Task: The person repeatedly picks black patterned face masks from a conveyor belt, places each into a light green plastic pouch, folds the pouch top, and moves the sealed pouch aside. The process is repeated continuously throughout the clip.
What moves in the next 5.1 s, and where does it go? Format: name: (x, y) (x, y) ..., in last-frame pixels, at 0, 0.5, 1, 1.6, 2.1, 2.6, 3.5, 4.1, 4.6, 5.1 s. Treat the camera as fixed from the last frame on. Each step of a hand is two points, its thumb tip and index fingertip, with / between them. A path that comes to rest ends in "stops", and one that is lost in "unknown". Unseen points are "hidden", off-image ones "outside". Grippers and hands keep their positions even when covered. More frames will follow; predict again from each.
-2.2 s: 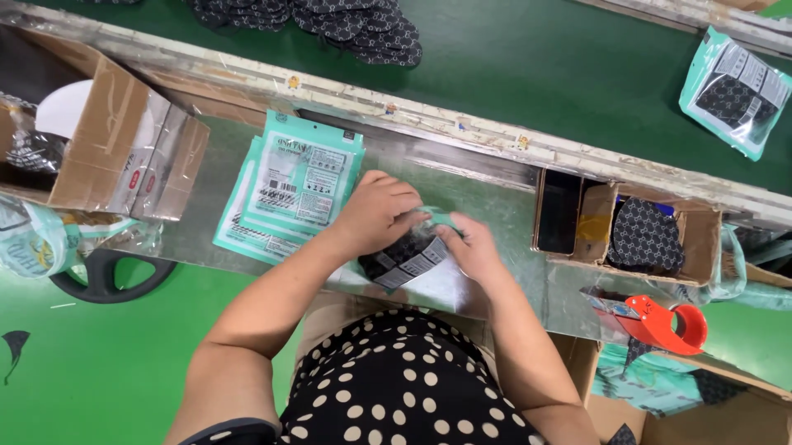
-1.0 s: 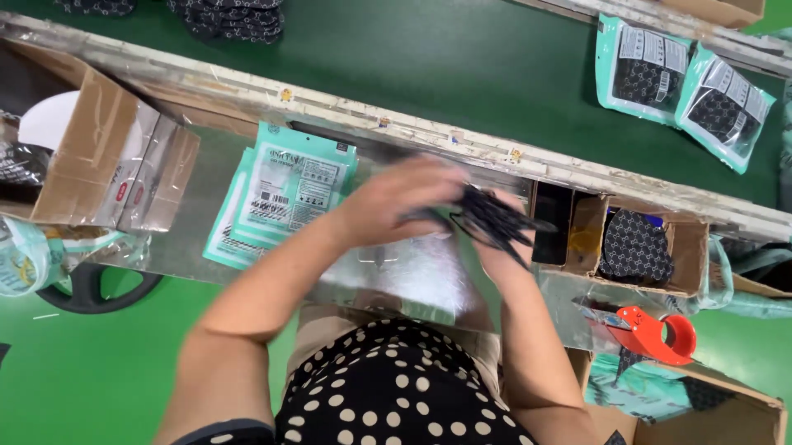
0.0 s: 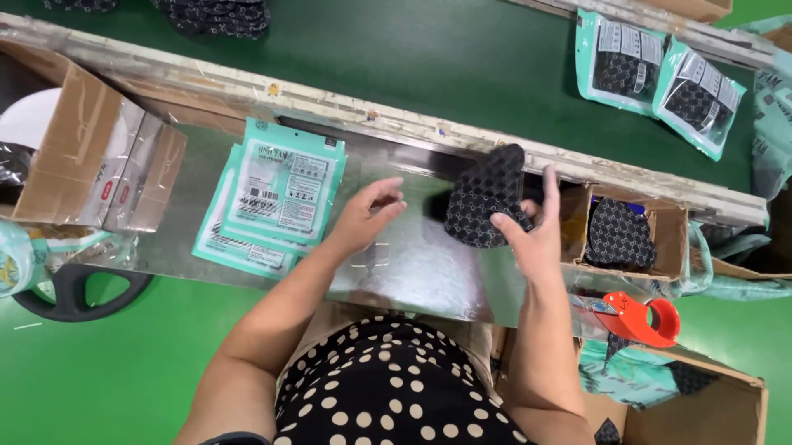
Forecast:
stack of black patterned masks: (488, 198) (459, 196) (452, 200) (422, 214) (416, 217) (415, 221) (444, 199) (436, 212) (430, 199) (449, 202)
left hand: (401, 212)/(399, 179) (429, 221)/(422, 183) (428, 227)/(415, 171) (398, 185)/(378, 140) (386, 177)/(387, 143) (390, 171)/(395, 140) (407, 213)/(419, 207) (399, 216)/(401, 194) (396, 221)/(389, 170) (415, 224)/(415, 194)
right hand: (502, 220)/(527, 184) (464, 221)/(504, 180) (452, 227)/(490, 184) (434, 242)/(466, 195) (431, 244)/(459, 200) (433, 245)/(457, 201) (473, 219)/(487, 219) (438, 243)/(446, 206) (428, 233)/(449, 202) (443, 229)/(485, 184)

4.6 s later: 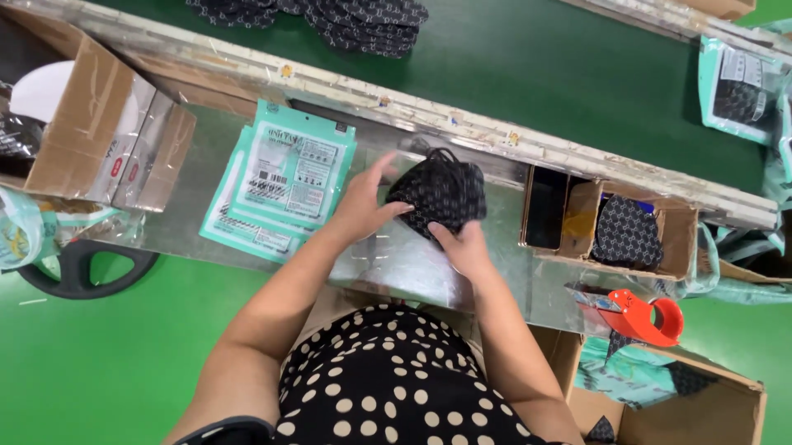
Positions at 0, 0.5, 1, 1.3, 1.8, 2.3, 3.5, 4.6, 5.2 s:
stack of black patterned masks: (438, 195) (458, 198) (437, 203) (421, 214) (411, 222) (418, 240) (448, 194) (403, 226) (415, 248)
light green plastic pouch: (295, 167) (295, 167) (295, 167) (295, 167) (295, 167) (295, 167) (347, 161) (408, 222) (420, 244)
left hand: (404, 217)/(398, 165) (423, 219)/(425, 189) (420, 211)/(416, 156) (407, 189)/(398, 144) (392, 174)/(398, 147) (388, 246)/(403, 195) (380, 209)/(394, 200) (423, 190)/(413, 184) (444, 221)/(441, 211)
right hand: (435, 230)/(456, 199) (450, 226)/(494, 182) (431, 237)/(479, 182) (425, 244)/(465, 186) (422, 252)/(457, 189) (426, 241)/(434, 210) (427, 209)/(434, 198) (438, 230)/(438, 219) (450, 223)/(450, 219)

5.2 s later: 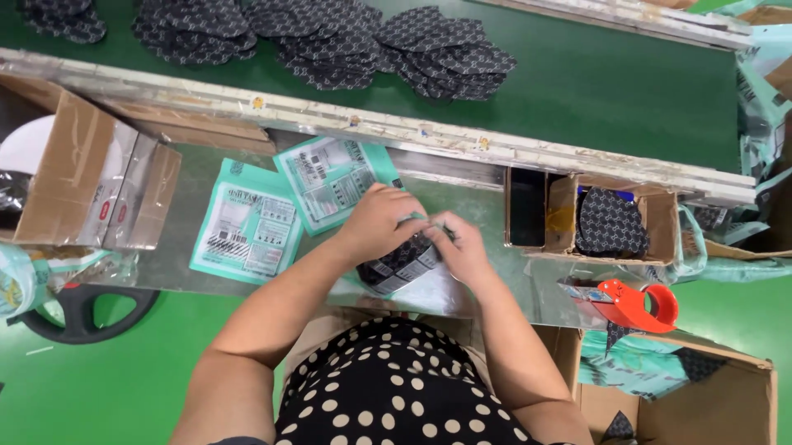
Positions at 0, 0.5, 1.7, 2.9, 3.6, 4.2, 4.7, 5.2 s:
stack of black patterned masks: (396, 257) (636, 157) (697, 99) (697, 99) (697, 99) (697, 99) (697, 99) hidden
light green plastic pouch: (400, 253) (638, 120) (701, 90) (701, 90) (701, 90) (701, 90) (701, 90) hidden
stack of black patterned masks: (445, 56) (457, 40) (432, 245) (446, 216) (389, 248) (383, 253) (392, 225) (640, 143)
light green plastic pouch: (334, 178) (334, 178) (334, 178) (357, 201) (380, 246) (392, 251) (404, 223) (629, 119)
stack of black patterned masks: (328, 47) (328, 47) (328, 47) (328, 47) (328, 47) (328, 47) (328, 47) (468, 48)
left hand: (425, 227)/(421, 217) (459, 86)/(457, 40) (395, 231)/(414, 192) (396, 239)/(403, 235) (412, 220)/(413, 216) (413, 229)/(405, 224) (414, 194)/(404, 193) (448, 104)/(444, 61)
right hand: (434, 228)/(434, 224) (560, 201)/(553, 190) (431, 256)/(442, 226) (424, 236)/(425, 221) (404, 260)/(402, 251) (421, 237)/(421, 232) (439, 232)/(443, 234) (548, 203)/(538, 194)

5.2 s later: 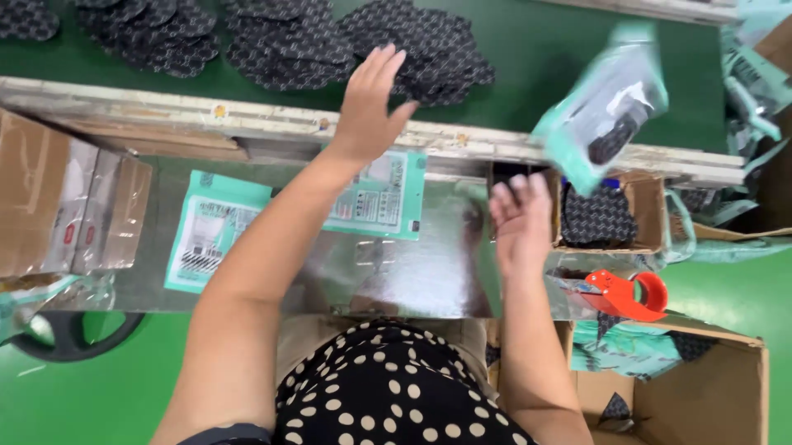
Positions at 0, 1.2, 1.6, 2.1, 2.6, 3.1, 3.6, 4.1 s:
stack of black patterned masks: (615, 136) (678, 112) stops
light green plastic pouch: (603, 111) (682, 104) stops
stack of black patterned masks: (423, 52) (447, 249) (450, 247) (464, 241) (451, 235) (448, 244) (435, 248) (388, 274)
light green plastic pouch: (375, 194) (375, 194) (363, 190) (361, 216) (355, 222) (349, 235) (360, 242) (375, 262)
left hand: (416, 105)/(408, 61) (419, 253)/(430, 198) (400, 200)/(417, 183) (397, 212)/(395, 204) (399, 260)/(410, 254) (404, 259)/(414, 249) (403, 222)/(401, 215) (413, 239)/(413, 236)
right hand: (528, 200)/(517, 191) (428, 263)/(460, 226) (454, 262)/(452, 242) (455, 257)/(458, 243) (433, 245)/(436, 233) (413, 261)/(415, 250) (418, 260)/(421, 248) (401, 274)/(397, 260)

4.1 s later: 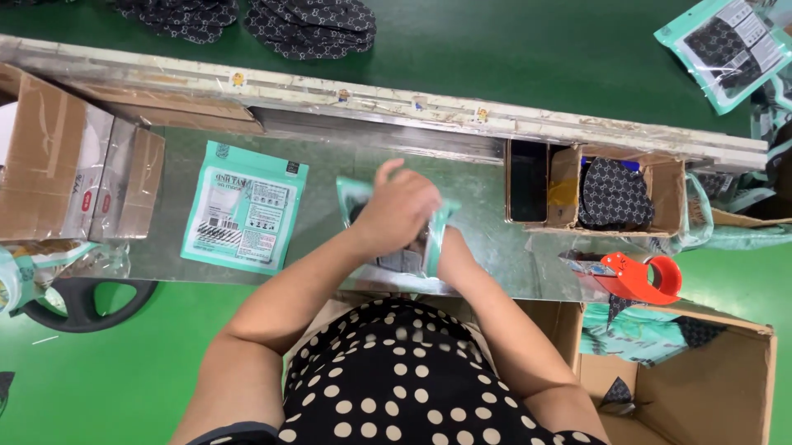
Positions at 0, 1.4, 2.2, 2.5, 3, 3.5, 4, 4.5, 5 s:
stack of black patterned masks: (408, 244) (396, 240) (680, 72) stops
light green plastic pouch: (398, 229) (401, 244) (680, 63) stops
stack of black patterned masks: (311, 26) (311, 26) (453, 29) (489, 120) (428, 207) (437, 209) (426, 211) (418, 234) (438, 212)
left hand: (433, 212)/(433, 209) (410, 207)/(406, 204) (457, 86)/(467, 6) (444, 129)/(479, 106) (398, 230)/(407, 169) (406, 271)/(412, 176) (398, 243)/(405, 169) (385, 217)/(390, 196) (261, 168)/(245, 164)
right hand: (416, 251)/(412, 236) (424, 220)/(429, 217) (508, 209)/(502, 196) (502, 194)/(543, 162) (426, 232)/(444, 194) (422, 243)/(450, 204) (420, 240)/(448, 197) (414, 232)/(422, 198) (420, 229)/(420, 208)

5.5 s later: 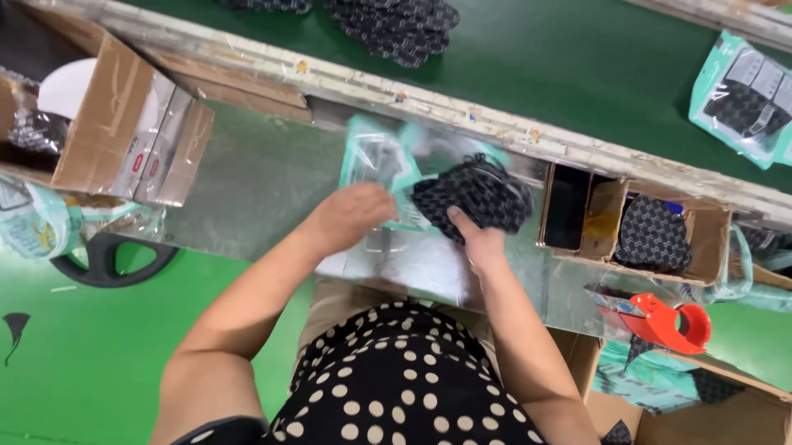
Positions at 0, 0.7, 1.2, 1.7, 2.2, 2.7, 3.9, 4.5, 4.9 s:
stack of black patterned masks: (475, 198) (448, 252) (458, 230) (441, 239) (412, 229) (413, 245) (737, 99) stops
light green plastic pouch: (384, 173) (384, 268) (389, 253) (392, 243) (410, 213) (424, 241) (737, 94) stops
light green plastic pouch: (452, 148) (442, 160) (267, 160) (261, 159) (261, 159) (261, 159) (261, 159) (261, 159) (249, 155)
stack of black patterned masks: (396, 28) (396, 28) (396, 28) (396, 28) (396, 28) (396, 28) (452, 193) (441, 221) (451, 202)
left hand: (378, 218)/(396, 209) (411, 212)/(423, 173) (323, 203)/(299, 165) (425, 210)/(420, 207) (430, 192)/(426, 189) (440, 208)/(436, 204) (423, 211)/(428, 153) (402, 203)/(417, 174) (262, 117)/(246, 111)
right hand: (440, 224)/(444, 212) (433, 292)/(427, 270) (440, 262)/(440, 242) (429, 260)/(428, 232) (438, 248)/(427, 238) (455, 223)/(453, 217) (443, 222)/(521, 185) (447, 213)/(456, 185) (448, 227)/(446, 209)

